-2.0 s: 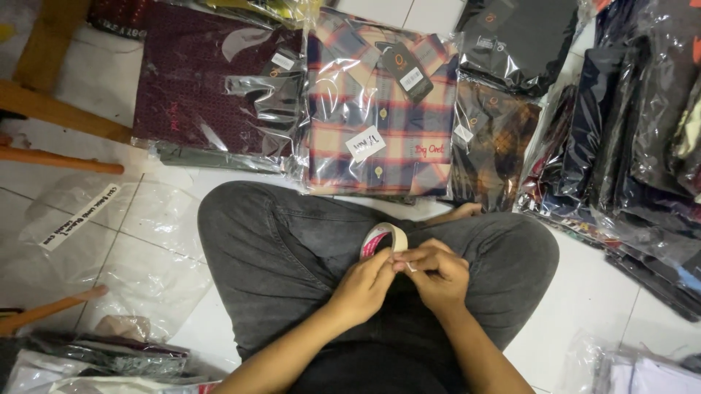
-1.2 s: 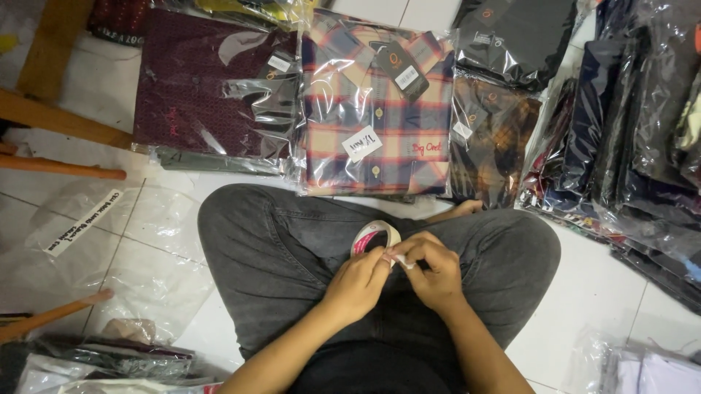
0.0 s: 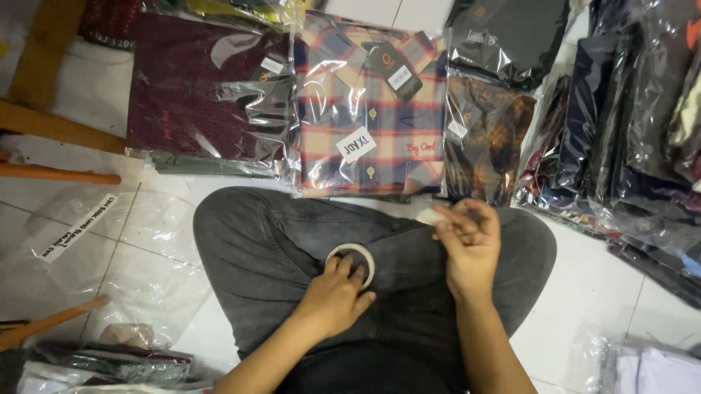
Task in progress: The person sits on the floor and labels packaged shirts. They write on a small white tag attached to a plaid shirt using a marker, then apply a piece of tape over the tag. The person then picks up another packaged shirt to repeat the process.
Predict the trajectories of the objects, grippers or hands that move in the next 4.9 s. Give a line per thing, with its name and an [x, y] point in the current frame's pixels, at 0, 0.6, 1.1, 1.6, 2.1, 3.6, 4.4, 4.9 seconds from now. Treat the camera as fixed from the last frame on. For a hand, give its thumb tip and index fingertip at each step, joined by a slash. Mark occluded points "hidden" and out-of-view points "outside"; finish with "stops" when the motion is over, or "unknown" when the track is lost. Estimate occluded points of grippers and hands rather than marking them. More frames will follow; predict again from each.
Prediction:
small piece of masking tape: [429, 217] [395, 239] [382, 193] [350, 137] [338, 132] [343, 146] stops
left hand: [371, 295]/[360, 270] [392, 246]/[390, 236] [373, 202]/[372, 195] [349, 149]/[339, 139] [332, 140]/[329, 142] [338, 152]/[333, 147] [339, 153]/[334, 149] [342, 156]/[335, 148]
right hand: [439, 228]/[468, 201] [407, 239]/[412, 233] [386, 190]/[397, 188] [357, 137]/[364, 130] [376, 124]/[383, 97] [366, 156]/[371, 126] stops

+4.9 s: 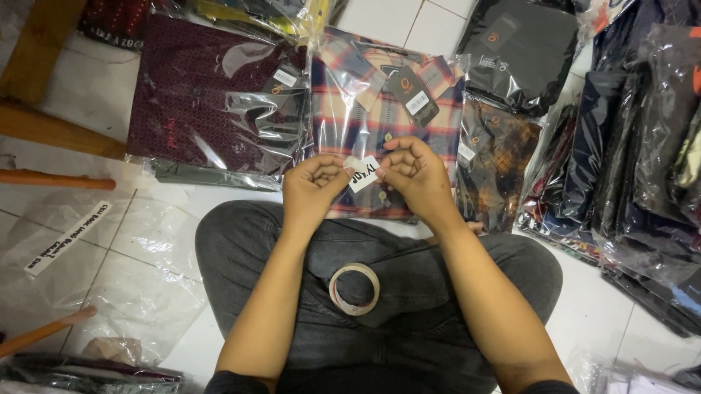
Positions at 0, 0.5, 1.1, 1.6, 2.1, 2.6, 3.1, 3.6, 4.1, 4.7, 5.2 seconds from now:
small piece of masking tape: [355, 163] [361, 163] [367, 163] [368, 167] [373, 161] [371, 163] [410, 145] [373, 160] [371, 158] stops
left hand: [352, 173]/[345, 164] [356, 175]/[346, 153] [360, 176]/[351, 157] [358, 177]/[353, 164] [370, 194]/[360, 162] [359, 187]/[358, 176] [357, 187]/[355, 174] [358, 179]/[354, 165] stops
right hand: [378, 173]/[387, 144] [363, 184]/[381, 143] [379, 158]/[379, 154] [383, 157]/[381, 161] [385, 162]/[387, 161] [385, 165]/[386, 163] [425, 147]/[427, 151] [369, 166]/[379, 160] stops

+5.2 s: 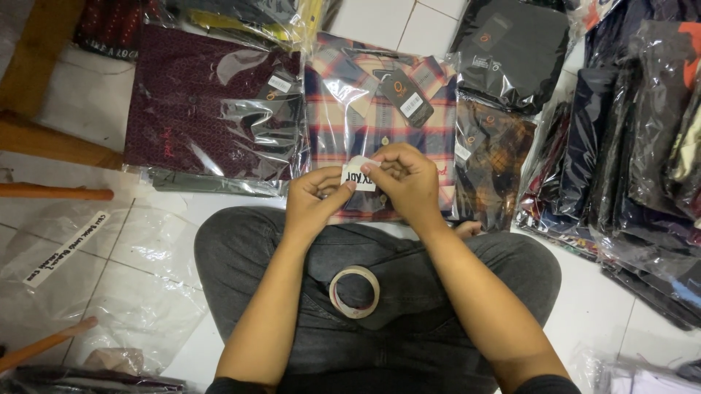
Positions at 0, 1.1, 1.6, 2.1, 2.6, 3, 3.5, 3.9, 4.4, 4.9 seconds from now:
white tag marked JOY XL: [357, 177] [359, 185] [358, 184] [357, 183] [391, 194] [385, 224] stops
small piece of masking tape: [361, 163] [357, 168] [358, 170] [356, 168] [390, 179] [385, 210] stops
left hand: [356, 185]/[350, 170] [347, 182]/[347, 175] [347, 181]/[349, 176] [342, 181]/[345, 176] [366, 203]/[356, 170] [380, 214]/[378, 201] [375, 213]/[371, 211] [374, 212]/[369, 204] [374, 209]/[368, 205] [367, 208]/[365, 201]
right hand: [363, 168]/[373, 162] [361, 168]/[402, 117] [352, 179]/[396, 118] [369, 171]/[399, 111] [407, 180]/[430, 139] [397, 211]/[409, 185] [391, 215]/[401, 198] [390, 215]/[410, 187] [394, 206]/[407, 186] [403, 207]/[410, 188]

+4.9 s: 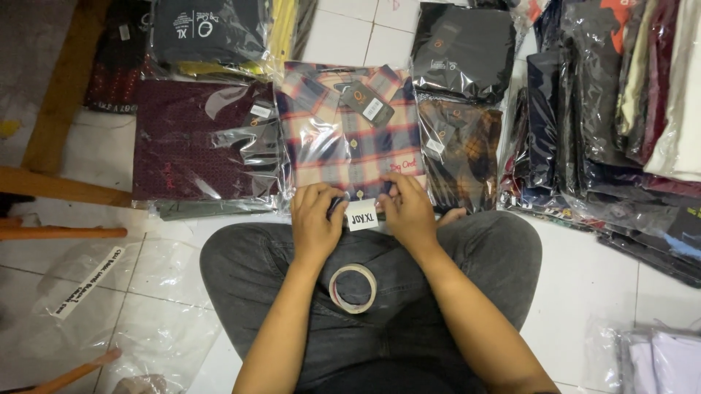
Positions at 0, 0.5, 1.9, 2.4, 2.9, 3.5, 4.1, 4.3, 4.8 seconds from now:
white tag marked JOY XL: [361, 217] [358, 221] [353, 213] [351, 218] [349, 216] [297, 211] [214, 194] [202, 195] [192, 211]
small piece of masking tape: [361, 205] [358, 207] [352, 200] [351, 205] [349, 203] [294, 196] [210, 182] [200, 183] [189, 199]
packaged navy, cream and red plaid shirt: [350, 137] [354, 141] [349, 143] [349, 143] [349, 142] [289, 129] [206, 127] [196, 128] [192, 139]
left hand: [347, 204]/[343, 197] [301, 183]/[293, 185] [293, 177]/[290, 174] [293, 178]/[289, 170] [288, 173]/[292, 162] [229, 173]/[221, 153] [162, 172]/[157, 172] [169, 171]/[144, 160] [187, 199]/[154, 179]
right hand: [380, 199]/[382, 181] [403, 170]/[423, 158] [408, 156]/[415, 165] [405, 145]/[403, 155] [402, 148]/[400, 157] [352, 133]/[353, 133] [260, 134]/[278, 130] [266, 138]/[284, 120] [338, 184]/[337, 159]

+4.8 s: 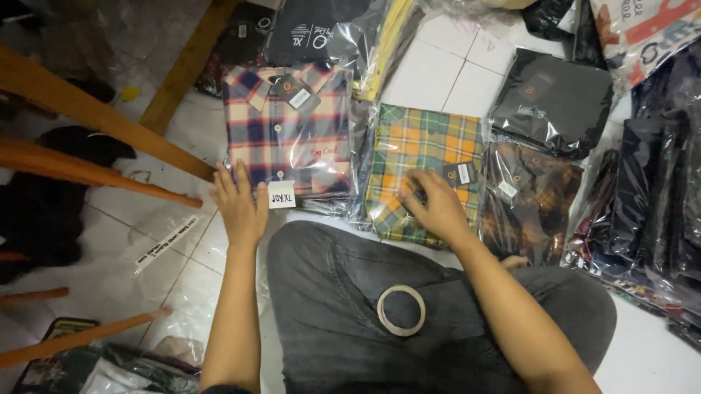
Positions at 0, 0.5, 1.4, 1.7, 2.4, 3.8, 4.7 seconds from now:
packaged green and orange plaid shirt: [425, 175] [425, 175] [425, 175] [425, 175] [425, 175] [438, 172] [443, 168]
left hand: [263, 185]/[239, 162] [245, 189]/[231, 193] [235, 175]/[242, 188] [241, 184]/[249, 189] [249, 192]/[245, 195] [409, 184]/[381, 184] [403, 186]/[384, 179]
right hand: [404, 198]/[408, 174] [504, 187]/[519, 165] [486, 211]/[497, 200] [482, 212]/[492, 199] [483, 209]/[494, 202] [461, 188]/[471, 204] [469, 161]/[467, 184]

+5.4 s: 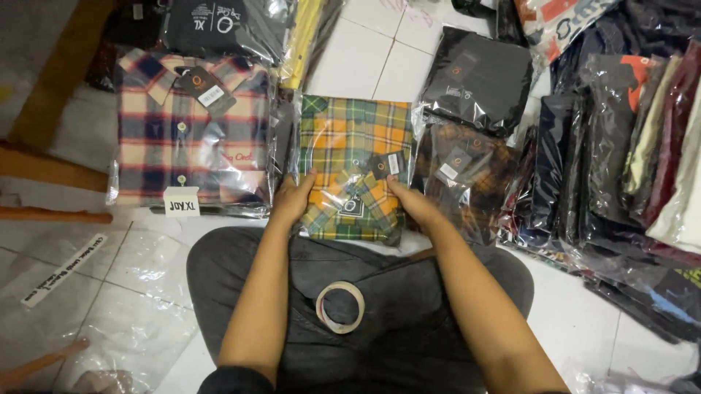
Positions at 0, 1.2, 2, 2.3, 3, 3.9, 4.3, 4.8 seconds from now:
roll of masking tape: [341, 306] [349, 260] [337, 164] [331, 167] [331, 167] [331, 167] [328, 150] [329, 147]
white marker with black cap: hidden [548, 304] [398, 168] [405, 164] [404, 164] [400, 172] [394, 170] [411, 161]
blank white tag: hidden hidden hidden hidden [144, 215] [364, 202] [367, 193] [357, 191]
left hand: [320, 170]/[298, 182] [337, 261]/[344, 243] [349, 184]/[349, 179] [295, 172]/[295, 195] [179, 234]/[152, 217] [357, 205]/[356, 181] [335, 193]/[342, 177] [352, 202]/[349, 181]
right hand: [369, 176]/[388, 195] [528, 308]/[539, 297] [393, 177]/[396, 174] [398, 170]/[405, 171] [394, 177]/[405, 170] [376, 185]/[394, 191] [373, 194]/[388, 191] [388, 166]/[401, 177]

